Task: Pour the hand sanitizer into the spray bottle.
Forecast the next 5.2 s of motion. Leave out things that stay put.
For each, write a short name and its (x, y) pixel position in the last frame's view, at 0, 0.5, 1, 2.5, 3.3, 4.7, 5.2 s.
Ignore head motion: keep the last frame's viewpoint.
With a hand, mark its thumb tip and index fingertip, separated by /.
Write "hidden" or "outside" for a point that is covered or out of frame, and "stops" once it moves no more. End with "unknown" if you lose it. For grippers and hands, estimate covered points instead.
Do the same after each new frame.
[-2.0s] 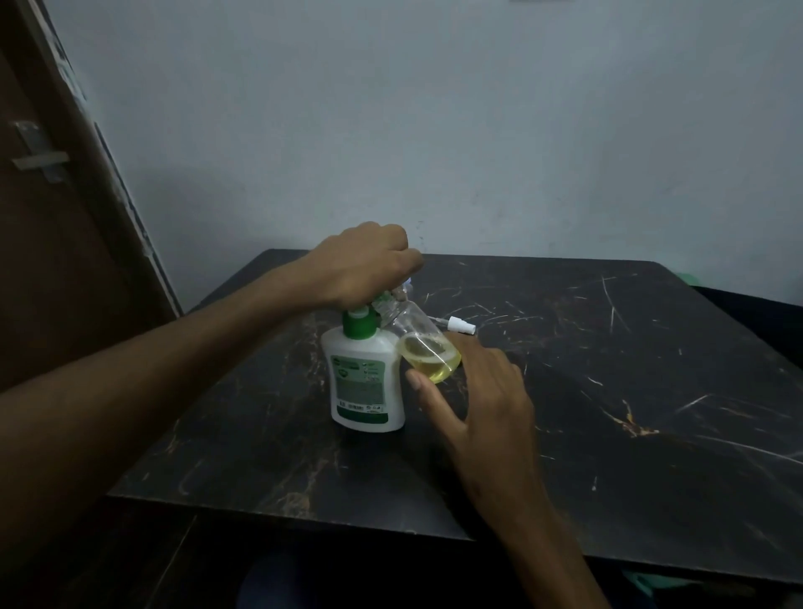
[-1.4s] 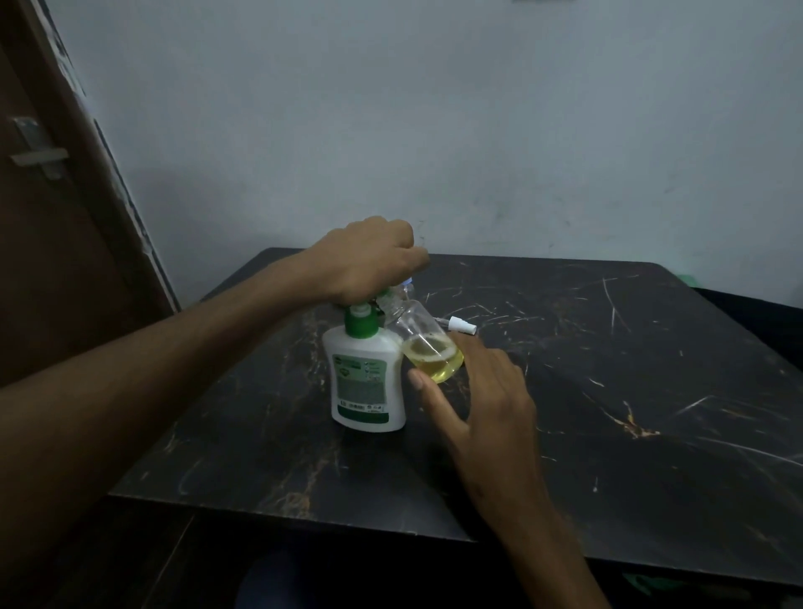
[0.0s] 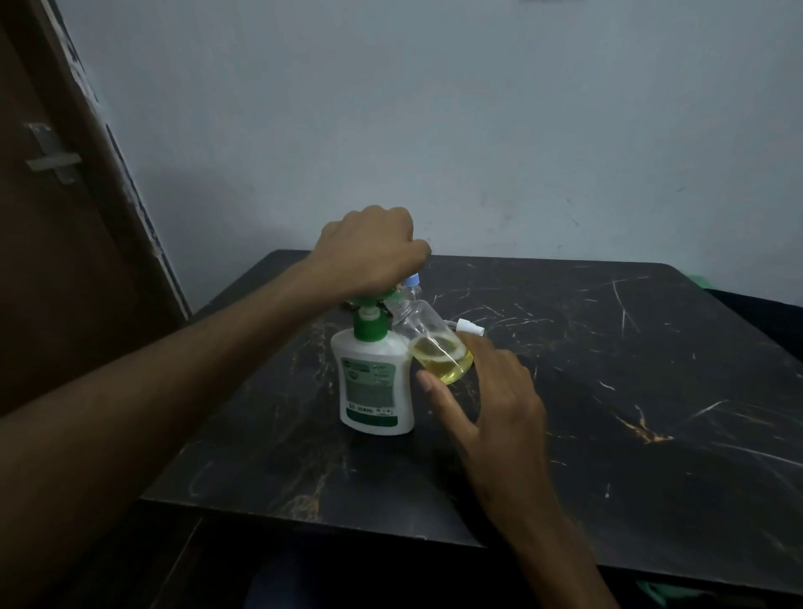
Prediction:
left hand: (411, 242)/(391, 254) (408, 232)/(384, 245) (413, 235)/(386, 242) (425, 239)/(392, 247) (431, 245)/(394, 246) stops

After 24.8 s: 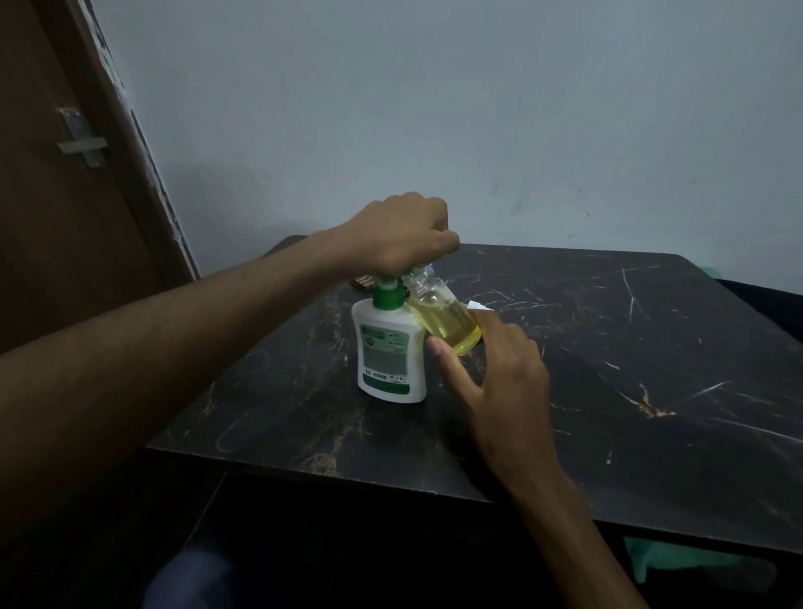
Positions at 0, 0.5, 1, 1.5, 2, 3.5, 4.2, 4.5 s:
small clear spray bottle: (443, 315) (443, 314) (444, 315) (444, 315) (443, 316) (457, 305) (511, 288) (523, 320)
left hand: (450, 237)/(425, 243) (451, 234)/(426, 240) (452, 229)/(429, 236) (454, 231)/(429, 239) (450, 236)/(425, 240) (437, 208)/(410, 211) (507, 237)/(461, 301) (546, 370)/(516, 350)
right hand: (437, 337)/(456, 315) (437, 339)/(458, 317) (440, 337)/(458, 318) (441, 337)/(460, 319) (440, 337)/(458, 315) (452, 329)/(466, 319) (501, 302)/(494, 315) (525, 346)/(511, 352)

